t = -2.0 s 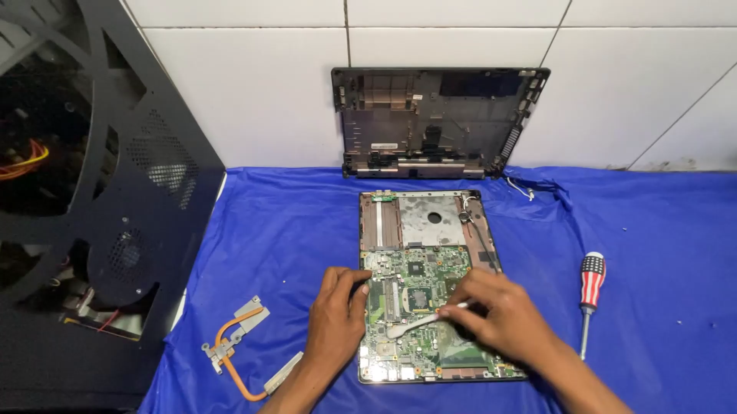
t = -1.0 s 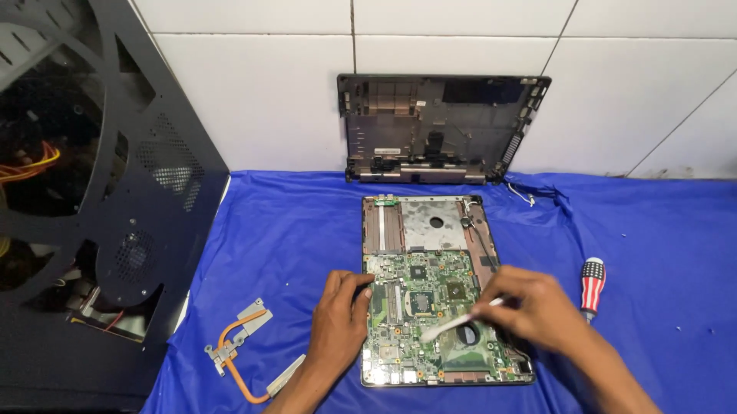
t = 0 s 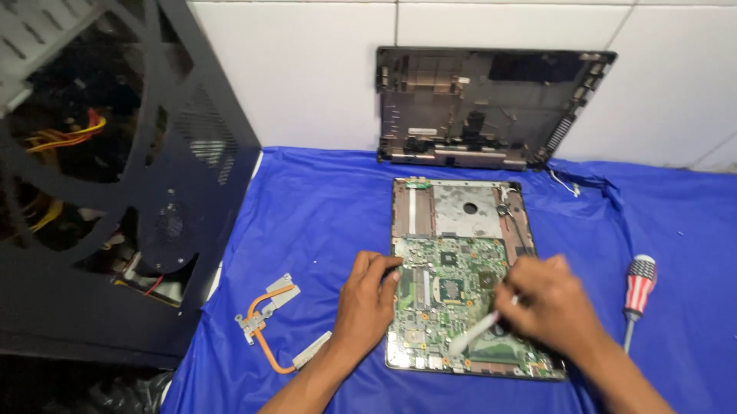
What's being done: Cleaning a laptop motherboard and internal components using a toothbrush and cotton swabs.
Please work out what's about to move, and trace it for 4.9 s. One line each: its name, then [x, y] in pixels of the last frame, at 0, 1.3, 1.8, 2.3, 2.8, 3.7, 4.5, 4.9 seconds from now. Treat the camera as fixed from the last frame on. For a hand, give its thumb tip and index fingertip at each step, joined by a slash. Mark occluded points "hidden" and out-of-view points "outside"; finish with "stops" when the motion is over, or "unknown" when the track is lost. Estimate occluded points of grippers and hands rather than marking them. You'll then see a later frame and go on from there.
white and pink toothbrush: [492, 319] [488, 293] [483, 298] [486, 271] [470, 280] [538, 265] [559, 265] [511, 266]
right hand: [498, 288]/[518, 303] [491, 293]/[505, 288] [492, 298]/[490, 297] [502, 279]/[502, 275] [484, 306]/[481, 293] [561, 274]/[553, 265] [579, 273]/[571, 266] [527, 273]/[526, 267]

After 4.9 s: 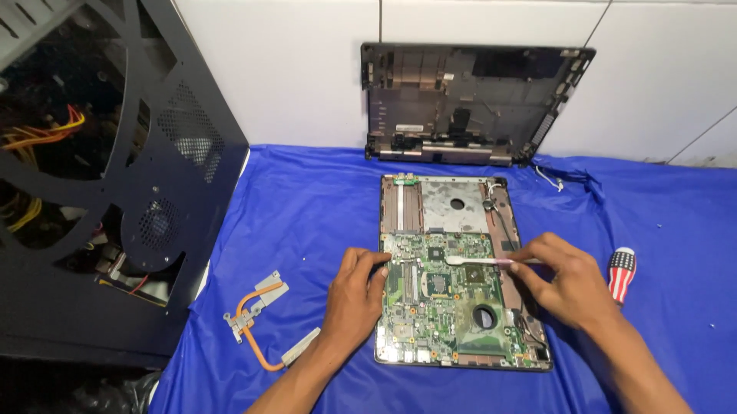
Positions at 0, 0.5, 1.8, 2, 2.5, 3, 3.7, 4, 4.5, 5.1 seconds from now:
white and pink toothbrush: [497, 261] [523, 250] [483, 276] [497, 282] [471, 301] [497, 296] [498, 289] [487, 299] [479, 292] [439, 267]
right hand: [513, 268]/[512, 261] [540, 258]/[539, 252] [492, 283]/[495, 278] [503, 289]/[510, 285] [480, 302]/[490, 301] [510, 273]/[533, 286] [503, 265]/[500, 243] [496, 275]/[488, 249] [477, 296]/[475, 247] [470, 304]/[445, 268]

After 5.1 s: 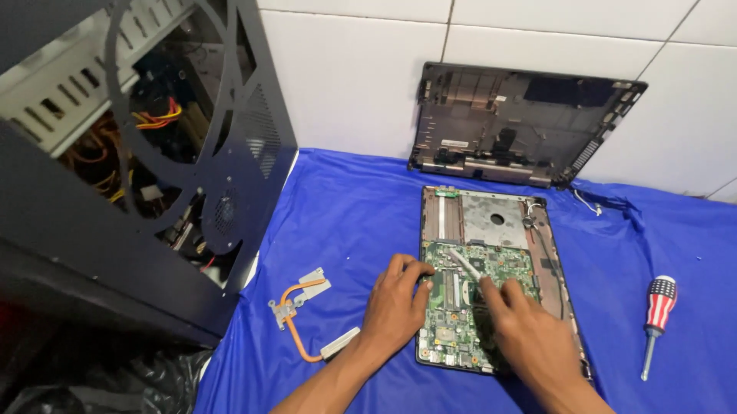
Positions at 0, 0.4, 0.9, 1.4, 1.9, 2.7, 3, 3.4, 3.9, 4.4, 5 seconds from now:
white and pink toothbrush: [480, 279] [459, 285] [443, 286] [445, 296] [460, 290] [471, 276] [477, 275] [513, 259] [534, 284] [503, 313] [518, 323]
left hand: [428, 284]/[431, 273] [428, 285]/[427, 258] [427, 283]/[426, 253] stops
right hand: [509, 319]/[487, 282] [455, 321]/[459, 295] [445, 322]/[441, 296] [446, 331]/[445, 293] [457, 319]/[460, 281] [468, 306]/[472, 274] [503, 329]/[478, 275] [549, 278]/[515, 259] [559, 290]/[539, 283] [529, 312]/[509, 315] [512, 300]/[535, 311]

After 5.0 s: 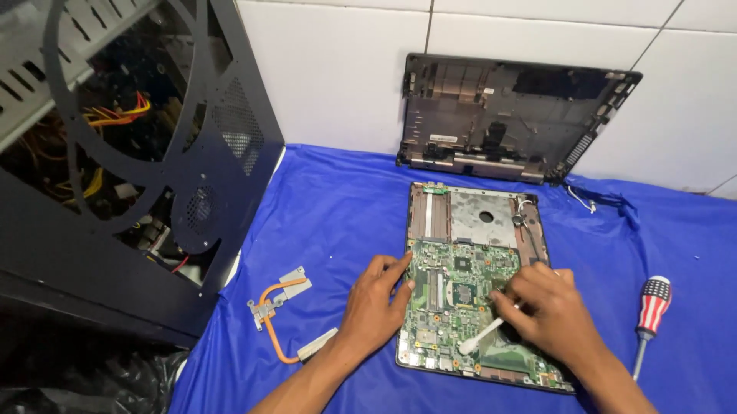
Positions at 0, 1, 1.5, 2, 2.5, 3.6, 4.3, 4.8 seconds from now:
white and pink toothbrush: [499, 322] [494, 335] [468, 330] [496, 296] [436, 305] [366, 359] [414, 346] [428, 335]
left hand: [410, 281]/[410, 250] [409, 282]/[409, 251] [409, 283]/[409, 250] [442, 296]/[444, 304] [459, 313]/[470, 296] [369, 365]/[356, 365] [409, 347]/[392, 346] [424, 333]/[419, 339]
right hand: [493, 299]/[516, 310] [485, 313]/[508, 326] [461, 309]/[484, 318] [541, 274]/[542, 273] [456, 359]/[460, 337] [509, 289]/[516, 254] stops

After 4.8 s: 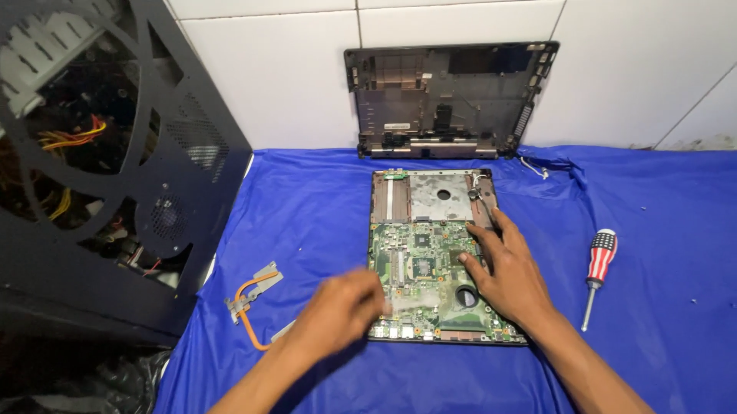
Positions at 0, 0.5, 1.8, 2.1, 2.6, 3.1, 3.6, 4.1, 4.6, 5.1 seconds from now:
white and pink toothbrush: [387, 306] [373, 306] [367, 305] [366, 281] [378, 259] [362, 237] [351, 241] [363, 237] [371, 231] [378, 232]
left hand: [384, 305]/[378, 310] [373, 307]/[360, 309] [366, 307]/[352, 310] [366, 283]/[350, 287] [379, 264]/[369, 264] [360, 238]/[352, 239] [350, 242]/[341, 243] [363, 239]/[354, 238] [373, 235]/[364, 231] [380, 233]/[365, 236]

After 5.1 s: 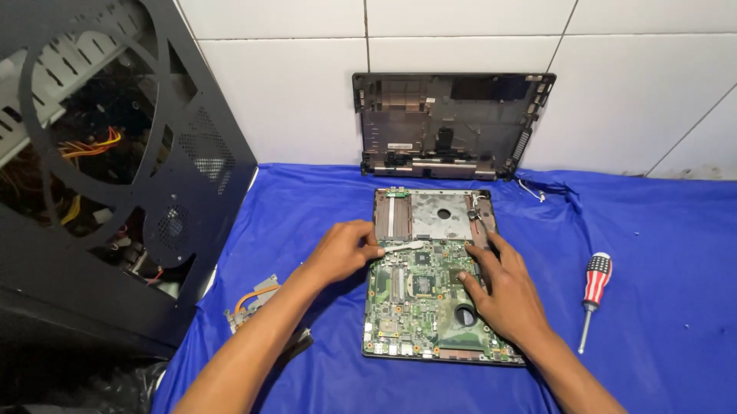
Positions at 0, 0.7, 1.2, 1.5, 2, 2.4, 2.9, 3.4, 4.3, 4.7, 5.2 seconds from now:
white and pink toothbrush: [381, 250] [395, 241] [412, 242] [432, 256] [441, 261] [439, 255] [428, 255] [416, 247] [447, 274] [456, 227] [501, 244]
left hand: [383, 251]/[369, 253] [393, 243]/[384, 240] [413, 250]/[406, 250] [423, 260]/[418, 262] [437, 263]/[431, 265] [432, 259]/[427, 261] [421, 262]/[413, 263] [410, 250]/[405, 256] [440, 275]/[437, 275] [449, 236]/[447, 233] [423, 259]/[422, 243]
right hand: [463, 276]/[469, 247] [463, 276]/[468, 249] [471, 275]/[498, 222] [498, 264]/[527, 219] [499, 256]/[527, 218] [495, 254]/[523, 218] [496, 254]/[521, 219] [494, 250]/[518, 220] [492, 250]/[513, 223] [504, 246]/[514, 220] [521, 256]/[510, 244]

